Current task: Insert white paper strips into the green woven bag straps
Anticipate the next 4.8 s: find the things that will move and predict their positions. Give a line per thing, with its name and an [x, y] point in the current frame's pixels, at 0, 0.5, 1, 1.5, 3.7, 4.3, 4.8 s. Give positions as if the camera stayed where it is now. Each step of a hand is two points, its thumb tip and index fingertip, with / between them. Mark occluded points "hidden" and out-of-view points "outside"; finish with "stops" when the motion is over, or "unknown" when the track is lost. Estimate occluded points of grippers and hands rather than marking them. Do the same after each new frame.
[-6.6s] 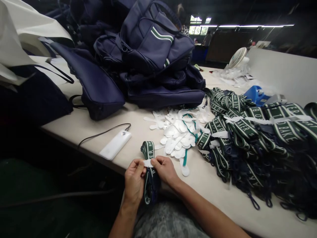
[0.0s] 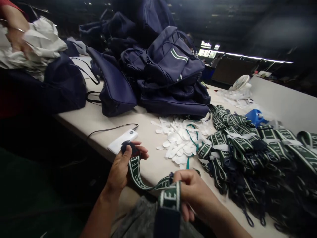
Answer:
green woven lettered bag strap: [153, 186] [177, 201] [176, 190] [159, 187] [174, 168] [160, 153] [152, 143]
left hand: [130, 145]/[138, 144] [156, 156]/[158, 148] [151, 155]/[151, 149] [140, 144]/[139, 150] unknown
right hand: [170, 183]/[176, 192] [159, 155]/[162, 167] [151, 169]/[157, 174] [169, 171]/[165, 161] [194, 150]/[182, 130] [177, 139]/[166, 99] [151, 115]/[139, 85]

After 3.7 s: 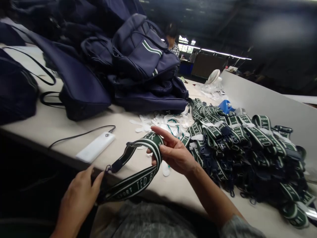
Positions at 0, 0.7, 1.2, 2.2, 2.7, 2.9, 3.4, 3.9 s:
green woven lettered bag strap: [141, 171] [122, 158] [108, 149] [170, 157] [146, 168] [136, 180] [136, 166] [131, 169]
right hand: [161, 149]/[151, 129] [113, 145]/[104, 97] [86, 118]/[48, 79] [215, 142]/[187, 116] [175, 182]/[176, 185] [159, 187]/[150, 181] [140, 163]/[126, 174] [127, 147]/[128, 154]

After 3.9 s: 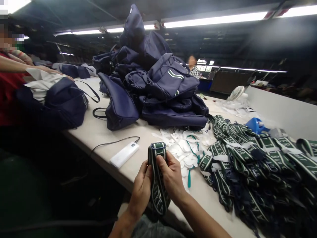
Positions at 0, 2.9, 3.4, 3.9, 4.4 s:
green woven lettered bag strap: [158, 177] [145, 174] [154, 172] [149, 168] [158, 182]
white paper strip: hidden [173, 150] [172, 181] [167, 162] hidden
left hand: [152, 165]/[155, 159] [147, 179]/[147, 177] [156, 174]/[156, 171] [149, 174]/[150, 171] [158, 178]/[153, 171]
right hand: [157, 156]/[156, 162] [171, 147]/[173, 150] [164, 171]/[162, 169] [166, 165]/[166, 169] [161, 173]/[159, 183]

